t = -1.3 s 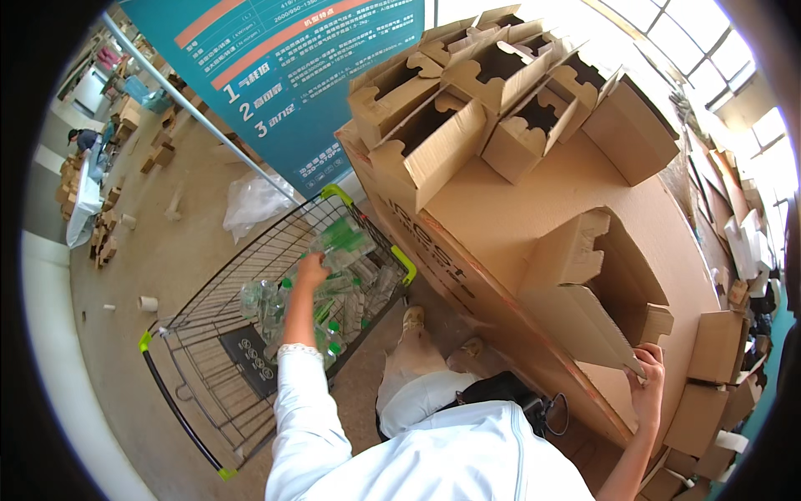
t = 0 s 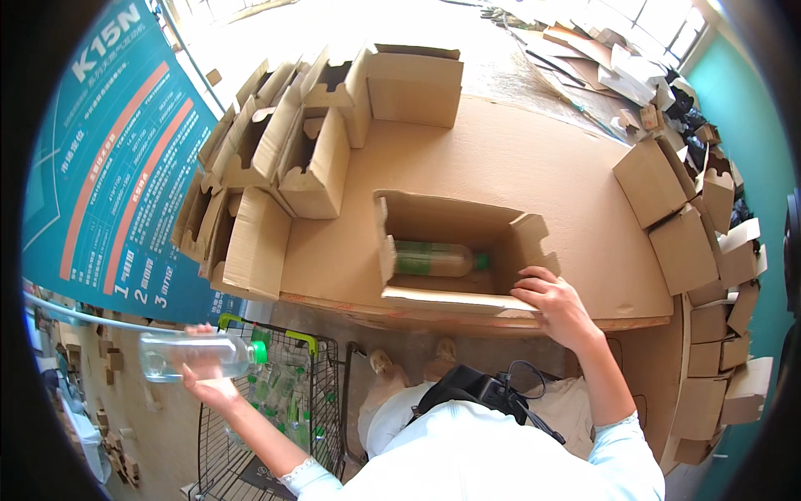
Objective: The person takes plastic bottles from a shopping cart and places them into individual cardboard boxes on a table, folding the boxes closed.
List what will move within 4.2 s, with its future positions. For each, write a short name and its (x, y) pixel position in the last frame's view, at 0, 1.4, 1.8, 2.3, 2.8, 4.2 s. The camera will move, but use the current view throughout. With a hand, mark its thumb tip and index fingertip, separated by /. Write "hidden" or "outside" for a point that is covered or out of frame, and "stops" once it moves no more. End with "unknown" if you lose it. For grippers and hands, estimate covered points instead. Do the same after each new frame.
brown cardboard box: (463, 250) (466, 256) (465, 265) (472, 256) (462, 245) (441, 236)
clear plastic bottle with green cap: (200, 356) (461, 249) (461, 249) (461, 249) (461, 249) hidden
left hand: (183, 366)/(177, 330) (420, 292)/(413, 260) (399, 319)/(414, 297) (470, 250)/(471, 231) (415, 268)/(402, 231) (406, 298)/(411, 228)
right hand: (535, 312)/(516, 295) (518, 298)/(530, 258) (513, 328)/(527, 270) (512, 306)/(521, 274) (500, 283)/(518, 244) (502, 215)/(498, 197)

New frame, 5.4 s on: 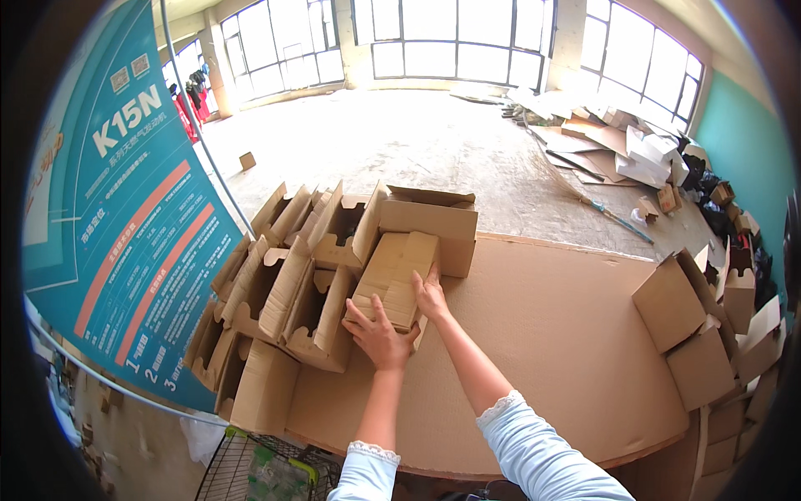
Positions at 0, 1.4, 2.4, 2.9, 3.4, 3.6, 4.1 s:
brown cardboard box: (701, 367) (707, 363) (437, 430) (450, 418) (420, 433) (437, 431) (430, 435)
clear plastic bottle with green cap: hidden hidden hidden outside outside outside (459, 435)
left hand: (414, 326)/(372, 296) (440, 432)/(446, 409) (309, 497)/(304, 486) outside outside outside/(216, 495) (457, 455)/(441, 409)
right hand: (411, 271)/(435, 264) (712, 366)/(724, 347) (493, 458)/(476, 454) (523, 441)/(523, 426) (482, 474)/(473, 461) (491, 475)/(479, 462) (478, 477)/(480, 475)

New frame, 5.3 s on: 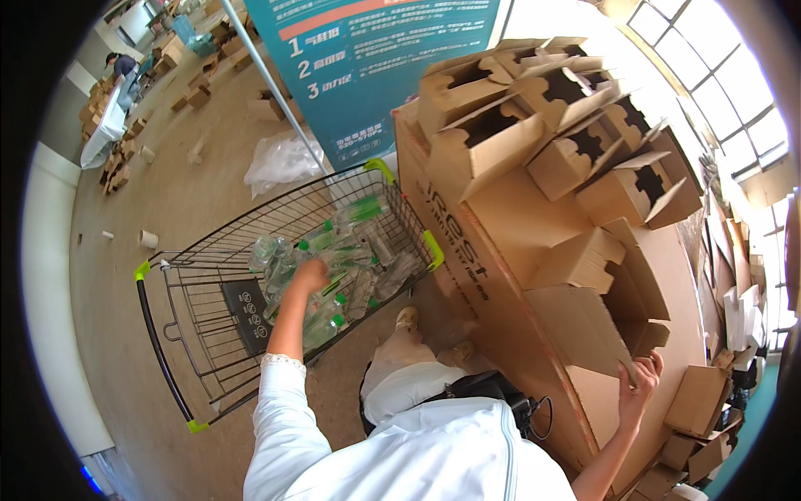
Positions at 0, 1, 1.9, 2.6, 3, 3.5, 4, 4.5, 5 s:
brown cardboard box: (598, 301) (603, 304) (578, 291) (585, 291) (592, 295) (591, 297) (580, 294) (619, 313) (675, 253)
clear plastic bottle with green cap: (307, 269) (283, 283) (586, 322) (588, 315) (610, 302) hidden hidden hidden hidden
left hand: (329, 284)/(325, 273) (294, 293)/(279, 286) (580, 339)/(595, 320) (570, 327)/(574, 326) (567, 308)/(586, 268) (578, 289)/(589, 260) (527, 303)/(554, 255) (585, 299)/(587, 276) (650, 252)/(653, 235)
right hand: (622, 367)/(625, 364) (614, 379)/(617, 367) (609, 377)/(610, 373) (607, 374)/(633, 359) (603, 363)/(623, 350) (618, 329)/(647, 323) (611, 335)/(629, 317) (645, 353)/(654, 342) (696, 280)/(702, 275)

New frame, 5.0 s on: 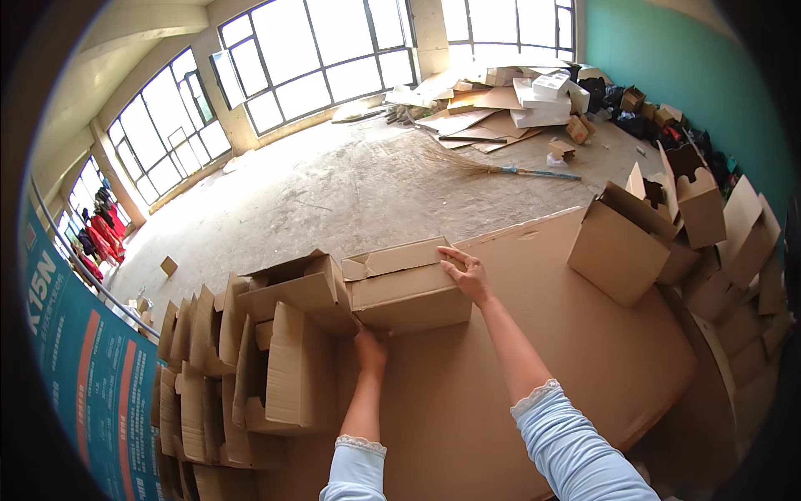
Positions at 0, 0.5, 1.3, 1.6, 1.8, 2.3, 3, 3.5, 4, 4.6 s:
brown cardboard box: (621, 245) (621, 245) (621, 245) (620, 246) (613, 250) (460, 444) (391, 489) (411, 466) (384, 494) outside
left hand: (392, 329)/(374, 316) (424, 388)/(398, 363) (436, 492)/(428, 469) (432, 496)/(420, 473) (435, 496)/(422, 472) outside outside outside outside outside
right hand: (443, 264)/(441, 248) (446, 260)/(448, 238) (631, 311)/(642, 274) (631, 260)/(646, 223) (621, 276)/(628, 256) (534, 457)/(523, 451) outside/(452, 488) (500, 478)/(479, 469) outside outside

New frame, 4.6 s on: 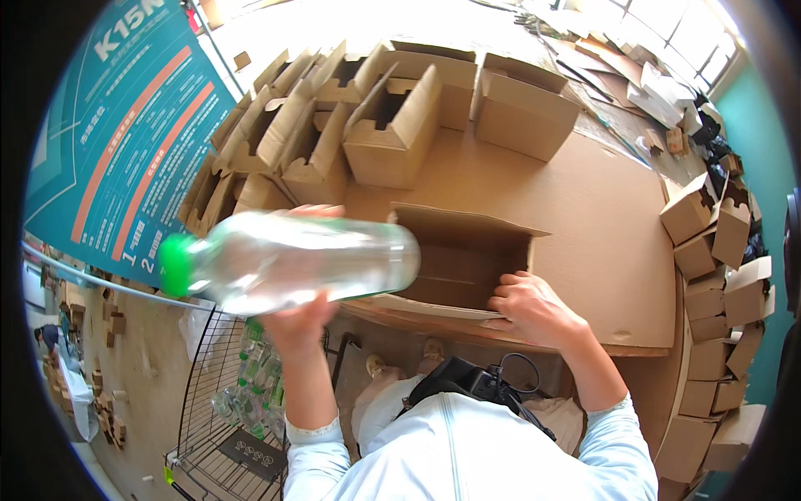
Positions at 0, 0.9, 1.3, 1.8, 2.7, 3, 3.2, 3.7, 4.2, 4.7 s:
brown cardboard box: (461, 263) (424, 269) (433, 255) (439, 252) (440, 254) (436, 251) (442, 259) (415, 270) (418, 260) (428, 258)
clear plastic bottle with green cap: (294, 261) (429, 275) hidden hidden (427, 277) (427, 277) (427, 277) (427, 277) (427, 277) hidden
clear plastic bottle with green cap: hidden hidden hidden (275, 366) (224, 356) (177, 283) (359, 200) (429, 282) (434, 259) (424, 249)
left hand: (334, 293)/(290, 216) (414, 287)/(411, 282) (236, 298)/(244, 268) (284, 376)/(272, 364) (238, 355)/(224, 350) (149, 326)/(139, 255) (388, 259)/(372, 167) (429, 311)/(431, 292) (428, 292)/(427, 281) (370, 274)/(359, 248)
right hand: (491, 325)/(502, 312) (465, 326)/(470, 320) (482, 297)/(488, 287) (509, 293)/(507, 277) (491, 309)/(491, 290) (474, 309)/(479, 291) (480, 308)/(486, 297) (475, 319)/(485, 309) (479, 306)/(489, 280) (469, 296)/(487, 258)

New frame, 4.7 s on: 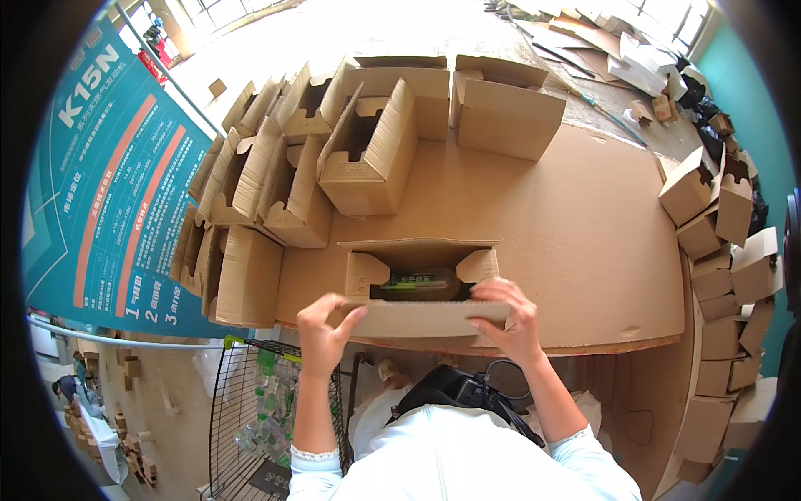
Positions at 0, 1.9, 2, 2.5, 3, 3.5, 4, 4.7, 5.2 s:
brown cardboard box: (423, 291) (456, 152) (465, 153) (458, 148) stops
brown cardboard box: (756, 267) (756, 267) (756, 267) (756, 267) (756, 267) (756, 271) (771, 276) (488, 261) (440, 274)
left hand: (366, 317)/(351, 292) (425, 173)/(434, 134) (430, 175)/(439, 139) (459, 326)/(465, 299) (500, 316)/(513, 297) (499, 321)/(516, 299) (501, 327)/(518, 304) (343, 394)/(341, 382) (304, 446)/(297, 448)
right hand: (469, 325)/(483, 287) (500, 175)/(504, 135) (503, 171)/(506, 135) (498, 341)/(509, 318) (731, 308)/(741, 297) (741, 282)/(762, 264) (748, 287)/(764, 275) (506, 324)/(494, 290) (518, 297)/(475, 280)

